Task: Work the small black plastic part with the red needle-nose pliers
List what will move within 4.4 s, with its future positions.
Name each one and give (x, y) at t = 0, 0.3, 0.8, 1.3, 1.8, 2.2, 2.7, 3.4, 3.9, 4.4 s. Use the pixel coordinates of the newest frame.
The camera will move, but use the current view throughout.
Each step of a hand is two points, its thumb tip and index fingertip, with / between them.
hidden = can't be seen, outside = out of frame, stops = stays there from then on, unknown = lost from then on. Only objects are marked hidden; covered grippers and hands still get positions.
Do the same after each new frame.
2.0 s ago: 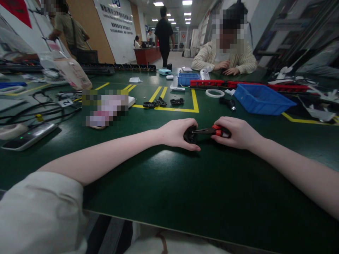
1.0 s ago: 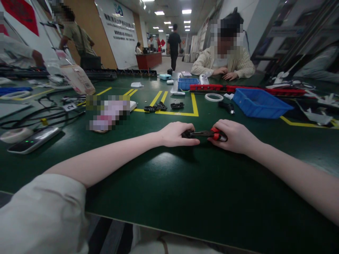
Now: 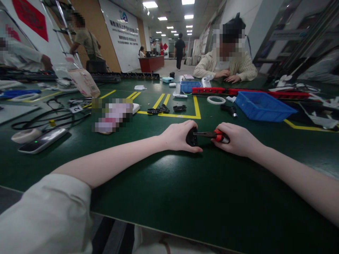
red needle-nose pliers: (216, 135) (216, 136) (214, 136) (215, 136) (215, 135) (214, 135) (215, 135) (216, 136) (216, 146) (229, 157)
small black plastic part: (192, 138) (192, 137) (191, 137) (190, 135) (191, 135) (191, 137) (191, 136) (191, 137) (191, 147) (199, 162)
left hand: (202, 151)/(196, 131) (202, 151)/(196, 131) (204, 148)/(195, 135) (203, 143)/(194, 138) (201, 149)/(199, 130) (202, 149)/(199, 132) (203, 147)/(199, 132) (202, 150)/(202, 133) (200, 164)/(203, 146) (210, 186)/(216, 160)
right hand: (214, 141)/(218, 137) (214, 142)/(218, 137) (215, 142)/(217, 138) (214, 141)/(217, 137) (214, 140)/(218, 136) (214, 140)/(217, 135) (214, 141)/(217, 136) (214, 142)/(217, 138) (213, 153)/(216, 148) (225, 166)/(226, 155)

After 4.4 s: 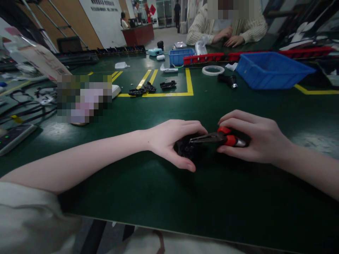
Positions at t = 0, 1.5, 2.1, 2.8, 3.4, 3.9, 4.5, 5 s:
red needle-nose pliers: (224, 138) (224, 135) (225, 134) (226, 134) (224, 134) (224, 131) (228, 127) (226, 128)
small black plastic part: (186, 147) (187, 143) (187, 142) (187, 142) (188, 141) (188, 136) stops
left hand: (198, 175)/(208, 142) (198, 169)/(206, 140) (197, 167)/(206, 138) (198, 168)/(206, 139) (199, 167)/(206, 136) (203, 161)/(204, 130) (202, 156)/(205, 127) (203, 156)/(203, 126)
right hand: (219, 148)/(221, 135) (220, 141)/(224, 130) (221, 140)/(226, 129) (222, 140)/(226, 129) (221, 139)/(225, 129) (221, 138)/(224, 128) (223, 135)/(228, 124) (223, 136)/(229, 127)

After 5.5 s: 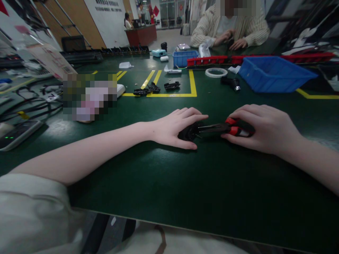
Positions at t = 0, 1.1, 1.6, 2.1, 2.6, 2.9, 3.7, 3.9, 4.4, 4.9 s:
red needle-nose pliers: (228, 128) (233, 120) stops
small black plastic part: (189, 133) (192, 131) (197, 134) (197, 140) stops
left hand: (196, 150)/(210, 118) (190, 140)/(200, 126) (192, 140)/(199, 134) (198, 148)/(202, 143) stops
right hand: (225, 135)/(229, 124) (207, 139)/(204, 139) (221, 131)/(218, 133) (217, 143)/(215, 145) (218, 143)/(215, 146) (218, 144)/(215, 147) (219, 144)/(217, 146) (217, 145)/(216, 147) (219, 145)/(218, 147) (216, 144)/(217, 147)

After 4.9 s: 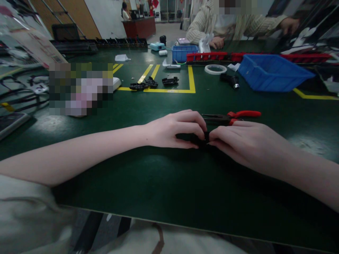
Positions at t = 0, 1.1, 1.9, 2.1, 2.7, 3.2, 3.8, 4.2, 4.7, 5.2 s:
red needle-nose pliers: (231, 119) (231, 119) (231, 119) (231, 119) (231, 119) (231, 119) (229, 117) (237, 117) (236, 123) (236, 124)
small black plastic part: (195, 139) (195, 140) (196, 140) (195, 141) (195, 141) (194, 141) (192, 121) stops
left hand: (196, 146)/(202, 141) (196, 147)/(202, 142) (195, 147)/(202, 143) (195, 148)/(201, 143) (195, 147)/(202, 143) (195, 147)/(202, 143) (190, 127)/(190, 123) (189, 128)/(194, 123) (190, 129)/(196, 125) (190, 130)/(200, 123)
right hand: (214, 141)/(214, 145) (219, 139)/(213, 142) (216, 138)/(213, 142) (214, 141)/(212, 144) (214, 142)/(212, 145) (209, 142)/(207, 149) (226, 125)/(228, 116) (233, 126)/(238, 114) (232, 133)/(237, 121) (231, 133)/(238, 123)

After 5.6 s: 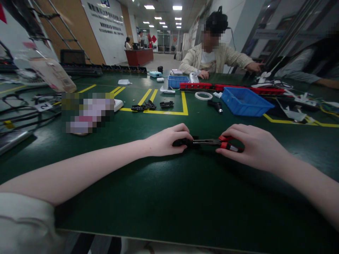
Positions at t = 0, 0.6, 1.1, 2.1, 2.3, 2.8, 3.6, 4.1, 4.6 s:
red needle-nose pliers: (221, 143) (218, 141) (219, 140) (213, 142) stops
left hand: (185, 148)/(193, 143) (184, 149)/(194, 143) (186, 148)/(196, 139) (188, 151)/(199, 131) (189, 151)/(198, 133) (185, 155)/(192, 136) (184, 155)/(185, 139) stops
right hand: (218, 151)/(223, 141) (217, 150)/(218, 142) (215, 149)/(219, 144) (210, 151)/(217, 146) (210, 150)/(216, 146) (210, 151)/(217, 146) (207, 151)/(215, 147) (207, 150)/(215, 148) (207, 149)/(215, 144)

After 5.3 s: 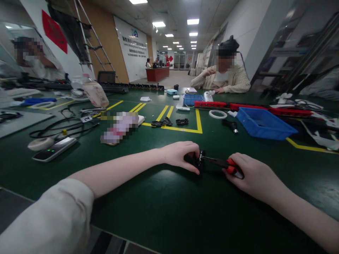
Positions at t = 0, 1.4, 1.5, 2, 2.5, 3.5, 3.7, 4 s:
red needle-nose pliers: (227, 165) (234, 154) (235, 154) (230, 151) (231, 153) (238, 157) (237, 164) (232, 165)
small black plastic part: (197, 160) (197, 158) (198, 157) (196, 154) (198, 154) (196, 156) (195, 154) (195, 153)
left hand: (198, 176)/(196, 159) (197, 168)/(201, 159) (195, 165)/(201, 158) (195, 161)/(196, 157) (194, 156)/(203, 153) (197, 161)/(200, 158) (197, 164)/(203, 147) (198, 161)/(195, 151)
right hand: (227, 172)/(229, 168) (228, 160)/(232, 152) (230, 159)/(232, 150) (238, 157)/(228, 151) (240, 166)/(241, 150) (248, 151)/(256, 133) (248, 156)/(248, 141) (239, 169)/(247, 140)

